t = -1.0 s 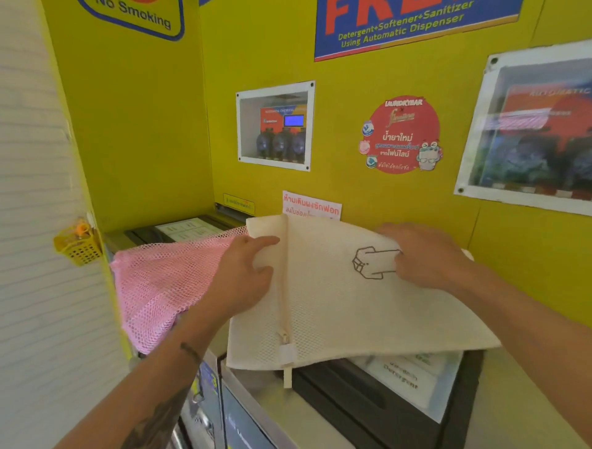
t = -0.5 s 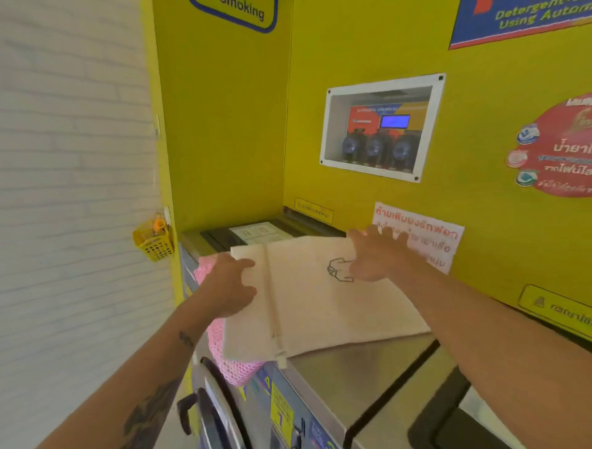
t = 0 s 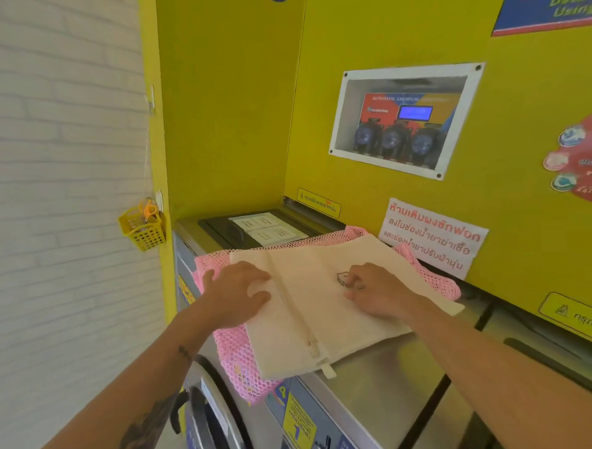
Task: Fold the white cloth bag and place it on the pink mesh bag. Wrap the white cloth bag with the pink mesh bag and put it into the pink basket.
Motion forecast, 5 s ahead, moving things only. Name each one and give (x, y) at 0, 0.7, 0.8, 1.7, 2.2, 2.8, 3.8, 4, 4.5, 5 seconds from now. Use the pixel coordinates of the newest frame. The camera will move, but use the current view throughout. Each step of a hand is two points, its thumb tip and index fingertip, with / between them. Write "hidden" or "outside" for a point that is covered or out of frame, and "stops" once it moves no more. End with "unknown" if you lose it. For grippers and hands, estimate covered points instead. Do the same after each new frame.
white cloth zipper bag: (328, 301) (315, 290) (315, 290) (349, 304) (491, 291) hidden (430, 373) (418, 370) outside outside
pink mesh bag: (239, 347) (239, 347) (239, 347) (310, 371) (463, 367) (414, 303) (404, 318) (391, 321) (345, 410) outside
left hand: (270, 289)/(271, 275) (223, 309)/(253, 280) (226, 351)/(252, 290) (276, 365)/(292, 329) (425, 302)/(453, 249) (391, 266)/(391, 260) (336, 274)/(349, 264) (359, 284)/(344, 264) (285, 377)/(274, 317) outside
right hand: (347, 291)/(347, 287) (321, 296)/(310, 283) (293, 343)/(282, 299) (364, 372)/(336, 347) (494, 329)/(479, 308) (443, 283)/(443, 271) (417, 279)/(429, 261) (403, 299)/(403, 264) (369, 368)/(352, 319) outside

